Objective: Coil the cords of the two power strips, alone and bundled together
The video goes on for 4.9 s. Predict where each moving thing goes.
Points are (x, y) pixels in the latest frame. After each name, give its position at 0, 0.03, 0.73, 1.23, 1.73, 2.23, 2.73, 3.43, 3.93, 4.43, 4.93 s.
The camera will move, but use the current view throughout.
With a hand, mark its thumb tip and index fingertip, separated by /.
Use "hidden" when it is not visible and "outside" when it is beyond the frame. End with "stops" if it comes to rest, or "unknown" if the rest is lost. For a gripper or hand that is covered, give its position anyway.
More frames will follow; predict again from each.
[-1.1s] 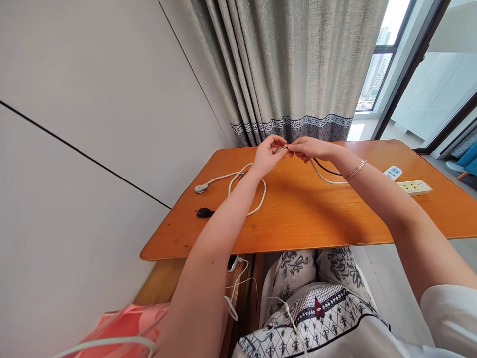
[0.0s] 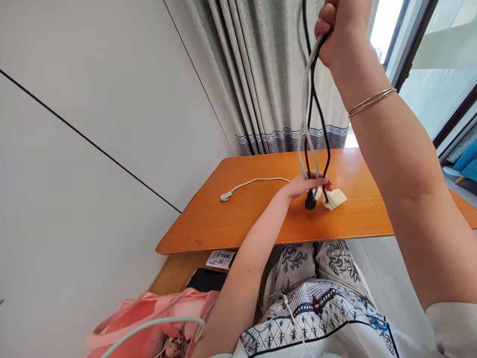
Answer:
yellowish power strip with black cord: (335, 199) (335, 199) (294, 222) (293, 200) (304, 199) (321, 218) (321, 214) (312, 220) (307, 215) (309, 213) (323, 224)
white power strip with white cord: (317, 194) (319, 194) (300, 202) (297, 186) (319, 167) (317, 183) (332, 190) (317, 194) (321, 207) (332, 192) (338, 209)
left hand: (328, 180)/(327, 184) (329, 181)/(326, 188) (294, 190)/(291, 197) (271, 146)/(270, 168) (299, 157)/(294, 171) (282, 165)/(318, 184) (332, 185)/(322, 186) (315, 191)/(311, 190) (314, 183)/(307, 173) (324, 183)/(322, 182) (326, 181)/(317, 180)
right hand: outside outside (410, 60)/(414, 66) (372, 147)/(372, 150) (341, 196)/(336, 201) (308, 145)/(315, 154) (305, 146)/(316, 155) (320, 177)/(313, 164) (320, 172)/(321, 154) (317, 168)/(320, 152) (319, 162)/(316, 167)

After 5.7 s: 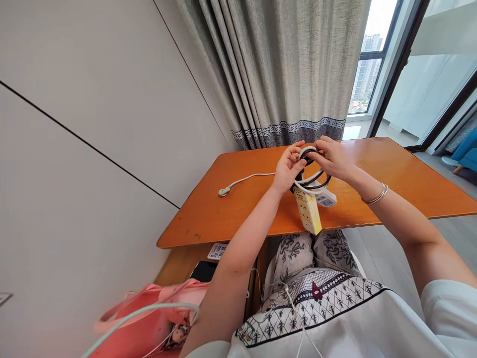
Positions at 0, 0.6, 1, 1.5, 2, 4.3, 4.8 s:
yellowish power strip with black cord: (309, 211) (311, 208) (307, 209) (326, 200) (317, 213) hidden (208, 189)
white power strip with white cord: (326, 198) (328, 193) (324, 194) (335, 182) (328, 193) hidden (220, 191)
left hand: (310, 166)/(306, 153) (307, 183)/(314, 151) (288, 159)/(304, 150) (262, 182)/(262, 174) (258, 178)/(258, 177) unknown
right hand: (307, 151)/(315, 157) (309, 140)/(310, 143) (311, 130)/(312, 134) (321, 125)/(322, 129) (305, 147)/(305, 146) (297, 182)/(298, 180) (305, 175)/(305, 175)

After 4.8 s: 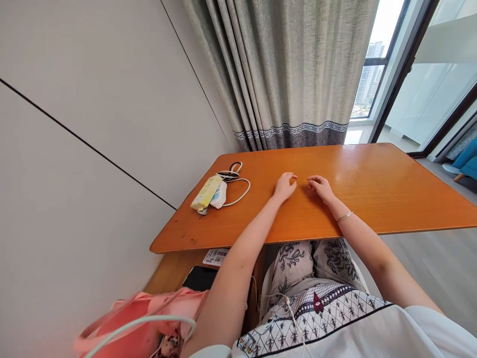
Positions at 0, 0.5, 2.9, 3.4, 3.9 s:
left hand: (292, 182)/(296, 179) (294, 187)/(299, 186) (292, 189)/(297, 190) (292, 189)/(297, 189) (269, 177)/(269, 168)
right hand: (307, 181)/(307, 180) (303, 189)/(299, 188) (326, 167)/(322, 154) (305, 190)/(302, 187) (305, 191)/(302, 188)

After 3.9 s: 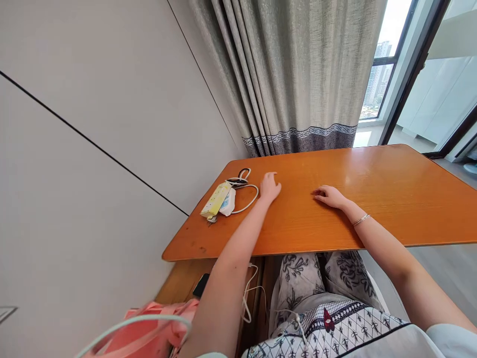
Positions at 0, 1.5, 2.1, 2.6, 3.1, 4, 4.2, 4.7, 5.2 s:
yellowish power strip with black cord: (216, 200) (264, 184) (284, 181) (285, 181) (284, 181) (285, 174) (288, 172) (291, 172) (295, 171)
white power strip with white cord: (228, 202) (267, 198) (284, 203) (284, 202) (284, 202) (278, 192) (278, 191) stops
left hand: (278, 183)/(277, 174) (292, 183)/(299, 169) (309, 187)/(311, 177) (312, 188)/(315, 177) (311, 186)/(309, 175) (316, 184)/(308, 175) (314, 183)/(308, 174) (314, 185)/(313, 178) (316, 195)/(317, 178)
right hand: (315, 197)/(312, 194) (315, 190)/(316, 174) (331, 172)/(328, 166) (328, 173)/(324, 170) (328, 173)/(323, 173) (319, 186)/(318, 187) (318, 188)/(315, 180) (317, 187)/(313, 174) (315, 190)/(313, 175)

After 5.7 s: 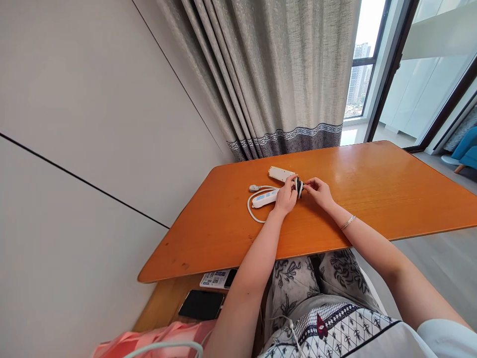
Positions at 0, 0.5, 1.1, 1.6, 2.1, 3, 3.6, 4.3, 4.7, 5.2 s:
white power strip with white cord: (265, 199) (267, 200) (269, 203) (266, 206) (260, 204) (259, 204) (252, 203) (245, 205) stops
left hand: (293, 191)/(298, 176) (298, 197)/(302, 176) (299, 196)/(306, 177) (296, 192)/(296, 179) (304, 191)/(307, 189) (297, 192)/(298, 179) (284, 179)/(279, 173) (281, 187)/(281, 182) (272, 182)/(276, 181) (277, 188)/(279, 180)
right hand: (302, 185)/(304, 185) (299, 191)/(303, 183) (304, 186)/(306, 184) (305, 183)/(304, 181) (313, 176)/(312, 177) unknown

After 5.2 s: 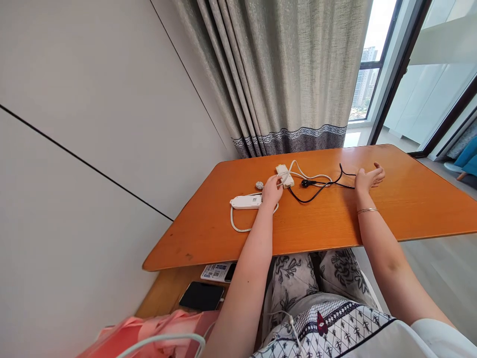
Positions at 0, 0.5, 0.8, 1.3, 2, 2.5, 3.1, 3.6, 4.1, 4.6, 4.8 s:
yellowish power strip with black cord: (285, 176) (283, 173) (289, 178) (295, 185) (287, 201) (262, 175) (283, 184) (280, 180) (285, 172) (300, 193) (299, 191)
left hand: (280, 186)/(283, 178) (290, 187)/(298, 182) (303, 188)/(308, 189) (288, 168)/(289, 180) (270, 149)/(275, 163) (207, 127)/(221, 132) (270, 123)/(275, 139) (255, 122)/(261, 133) (277, 127)/(279, 140) (300, 139)/(299, 159) (299, 140)/(298, 158)
right hand: (360, 171)/(370, 164) (298, 201)/(301, 200) (306, 183)/(311, 185) (315, 177)/(313, 179) (319, 175)/(321, 177) (370, 169)/(367, 175) (293, 145)/(285, 140) (315, 144)/(312, 144) (297, 160)/(296, 162) (301, 149)/(297, 134) (306, 146)/(301, 141)

